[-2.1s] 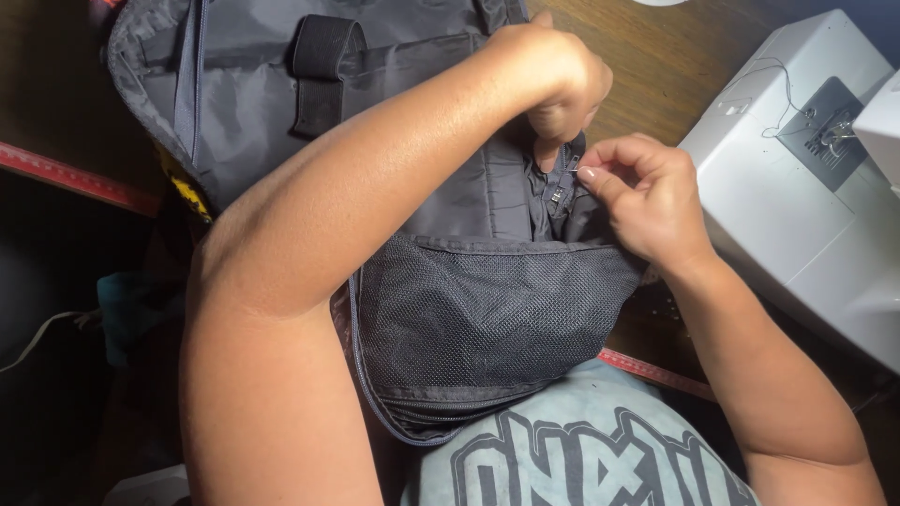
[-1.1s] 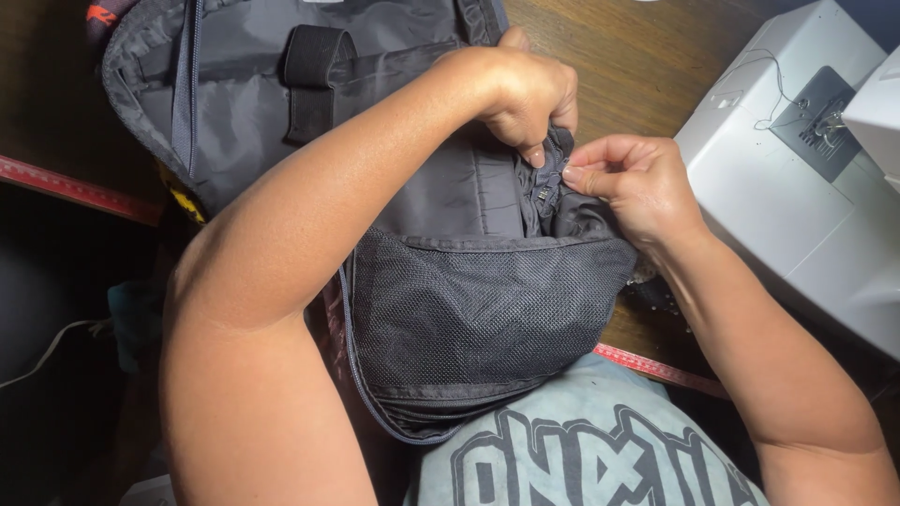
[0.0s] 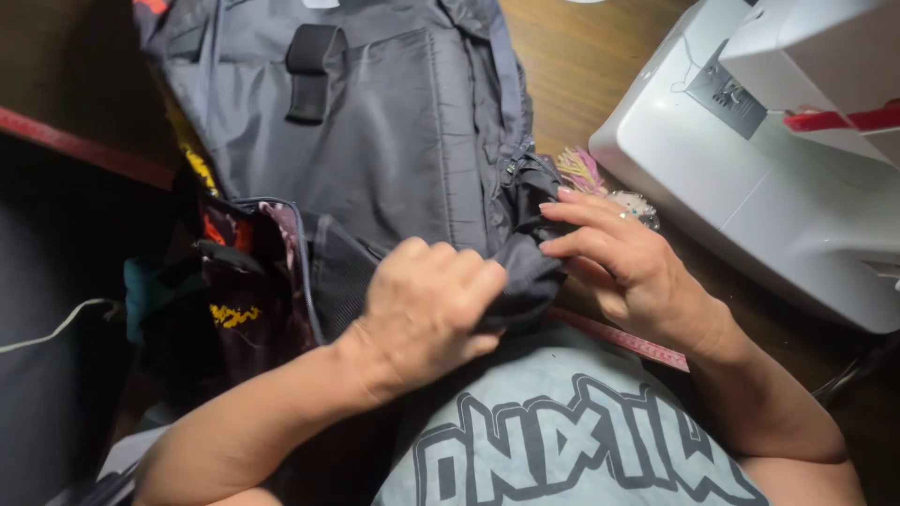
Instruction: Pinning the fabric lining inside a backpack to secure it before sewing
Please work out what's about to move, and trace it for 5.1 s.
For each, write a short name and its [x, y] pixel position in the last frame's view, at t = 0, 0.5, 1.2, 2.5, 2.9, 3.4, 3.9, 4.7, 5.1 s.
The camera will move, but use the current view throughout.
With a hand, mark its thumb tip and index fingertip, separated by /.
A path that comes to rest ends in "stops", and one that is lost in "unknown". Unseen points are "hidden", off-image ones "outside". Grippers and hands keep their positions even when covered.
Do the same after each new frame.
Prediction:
backpack with gray lining: [373, 162] [369, 201] [272, 218] [374, 197] [385, 185] [381, 190] [390, 184] [399, 188] [394, 196]
left hand: [501, 330]/[479, 294] [497, 319]/[492, 343] [109, 299]/[133, 298] [298, 244]/[289, 249] [354, 271]/[352, 272] [329, 257]/[345, 262] [386, 268]/[368, 260] [401, 263]/[385, 265] [375, 267]/[372, 269]
right hand: [567, 264]/[550, 254] [570, 270]/[547, 266] [369, 349]/[357, 295] [503, 220]/[474, 228] [431, 283]/[408, 268] [404, 292]/[389, 279] [412, 232]/[376, 237] [405, 277]/[395, 275] [375, 288]/[368, 282]

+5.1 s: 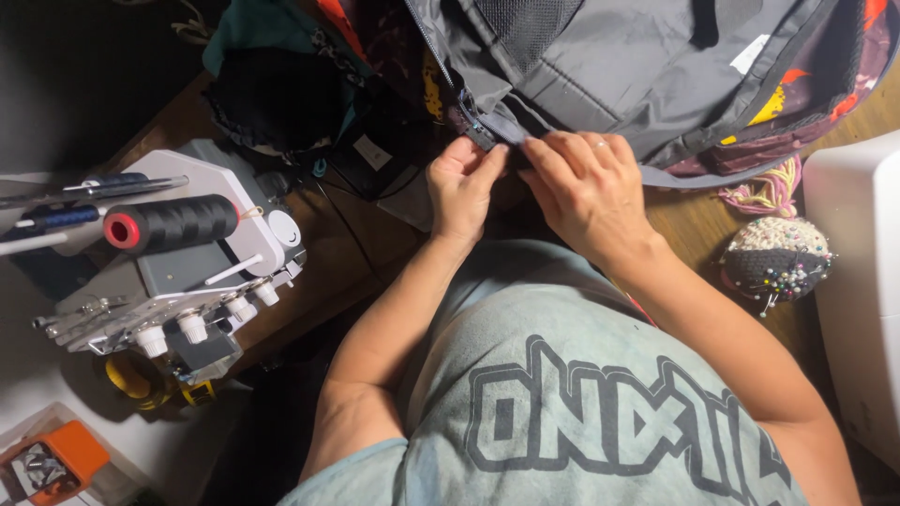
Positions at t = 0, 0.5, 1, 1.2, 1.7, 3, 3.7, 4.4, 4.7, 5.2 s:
backpack with gray lining: [605, 77] [605, 76] [621, 38] [629, 27] [632, 40] [554, 38] [590, 55] [609, 45] [621, 40] [617, 31]
white-headed sewing pin: hidden hidden hidden hidden hidden [828, 264] [782, 259] [843, 246] [623, 133] [549, 105]
left hand: [511, 142]/[505, 143] [515, 149]/[504, 148] [527, 80]/[532, 85] [543, 90]/[534, 79] [548, 120]/[523, 95] [514, 102]/[502, 99] [527, 115]/[512, 117] [532, 117]/[516, 124] [535, 119]/[521, 122] [540, 117]/[525, 107]
right hand: [527, 160]/[526, 149] [531, 148]/[525, 133] [555, 108]/[552, 88] [563, 88]/[558, 71] [556, 107]/[553, 92] [784, 279]/[828, 265] [792, 262]/[814, 254] [854, 256]/[854, 253] [653, 142]/[652, 144] [562, 102]/[567, 104]

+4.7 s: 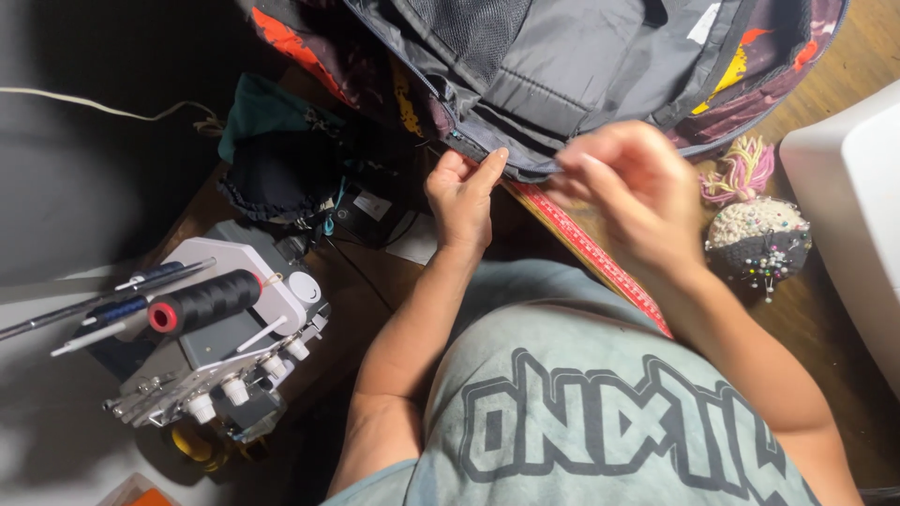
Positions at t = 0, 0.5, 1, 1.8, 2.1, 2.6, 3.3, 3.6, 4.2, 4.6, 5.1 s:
white-headed sewing pin: [562, 160] [505, 140] [505, 139] [504, 128] [505, 126] [500, 126] [499, 124] [498, 125] [499, 119] [495, 124] [457, 42]
left hand: [501, 153]/[490, 157] [506, 150]/[491, 143] [502, 151]/[491, 153] [501, 151]/[490, 150] [492, 152]/[489, 153] [493, 147]/[489, 159] [493, 147]/[491, 155] [493, 146]/[490, 159] [493, 147]/[491, 160] [493, 148]/[492, 152] [506, 138]/[498, 133]
right hand: [589, 164]/[591, 164] [517, 136]/[523, 136] [519, 137]/[525, 135] [515, 128]/[517, 118] [519, 122]/[517, 115] [515, 117]/[515, 113] [514, 114]/[515, 111] [511, 115]/[512, 113] [508, 109]/[515, 110] [503, 121]/[510, 124] [580, 197]/[584, 163]

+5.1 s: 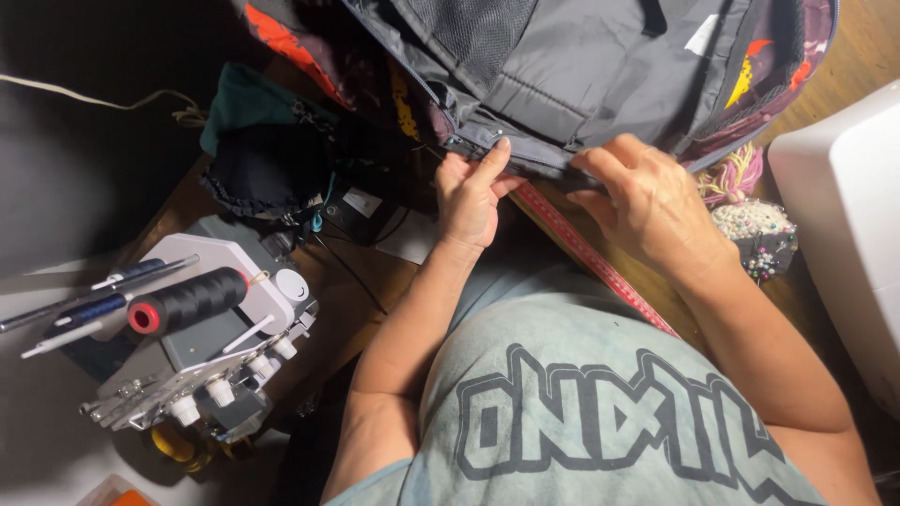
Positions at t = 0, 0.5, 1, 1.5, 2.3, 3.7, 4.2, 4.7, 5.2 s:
backpack with gray lining: [562, 70] [589, 34] [586, 18] [581, 31] [582, 38] [579, 41] [517, 27] [550, 58] [584, 37]
green-headed sewing pin: hidden hidden hidden hidden hidden hidden [803, 247] [727, 246] [572, 102]
left hand: [507, 138]/[498, 133] [458, 39]/[463, 41] [496, 91]/[473, 75] [509, 126]/[458, 78] [525, 135]/[459, 83] [501, 119]/[494, 122] [484, 111]/[470, 136] [490, 116]/[479, 134] [502, 118]/[498, 127]
right hand: [580, 200]/[586, 167] [672, 158]/[658, 143] [546, 126]/[536, 106] [542, 101]/[538, 90] [536, 120]/[525, 97] [527, 170]/[524, 139] [794, 251]/[807, 239] [733, 251]/[748, 242] [588, 103]/[611, 102]

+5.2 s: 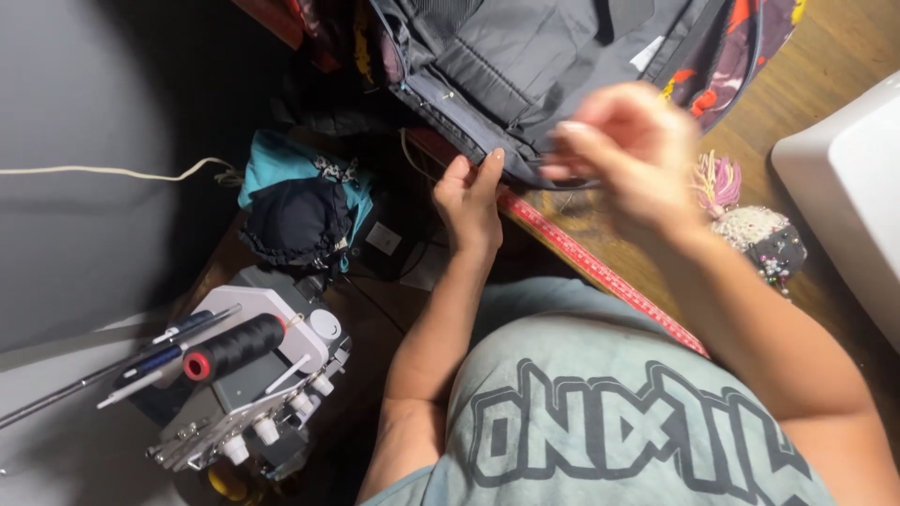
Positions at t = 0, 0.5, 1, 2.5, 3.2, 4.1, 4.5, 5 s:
backpack with gray lining: [562, 70] [567, 65] [566, 65] [569, 64] [566, 65] [563, 70] [535, 55] [525, 91]
green-headed sewing pin: [551, 134] [518, 144] [511, 147] [517, 135] [513, 134] [429, 104] stops
left hand: [497, 152]/[495, 160] [508, 152]/[501, 148] [504, 152]/[496, 150] [502, 148]/[501, 148] [499, 145]/[500, 136] [510, 152]/[504, 158] [454, 92]/[433, 81] [427, 141]/[421, 153]
right hand: [566, 133]/[587, 129] [522, 115]/[531, 117] [519, 119]/[529, 118] [514, 123]/[516, 125] [511, 117]/[515, 125] [617, 121]/[603, 106] [703, 93]/[725, 70] [552, 225]/[559, 199]

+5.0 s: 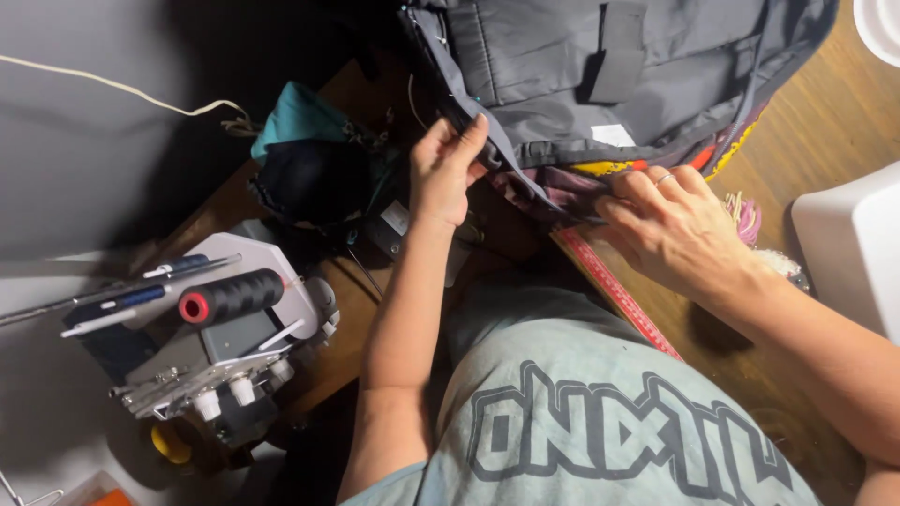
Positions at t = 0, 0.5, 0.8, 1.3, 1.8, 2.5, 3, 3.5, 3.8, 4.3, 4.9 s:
backpack with gray lining: [598, 91] [603, 89] [610, 90] [607, 86] [612, 82] [635, 64] [641, 85] [637, 96] [636, 99] stops
left hand: [485, 120]/[475, 132] [476, 117]/[465, 134] [474, 118]/[468, 127] [472, 127]/[470, 136] [498, 161]/[491, 166] [486, 97]/[472, 99] [502, 158]/[490, 102] [491, 134]/[478, 127] [492, 131]/[479, 129] [481, 165]/[473, 150] [487, 174]/[482, 130]
right hand: [591, 228]/[605, 204] [633, 233]/[641, 169] [607, 219]/[593, 198] [659, 118]/[626, 96] [624, 194]/[619, 135] [591, 233]/[596, 224] [526, 139]/[541, 73] [542, 115]/[539, 102] [548, 118]/[544, 110] [538, 161]/[529, 147] [512, 179]/[503, 167]

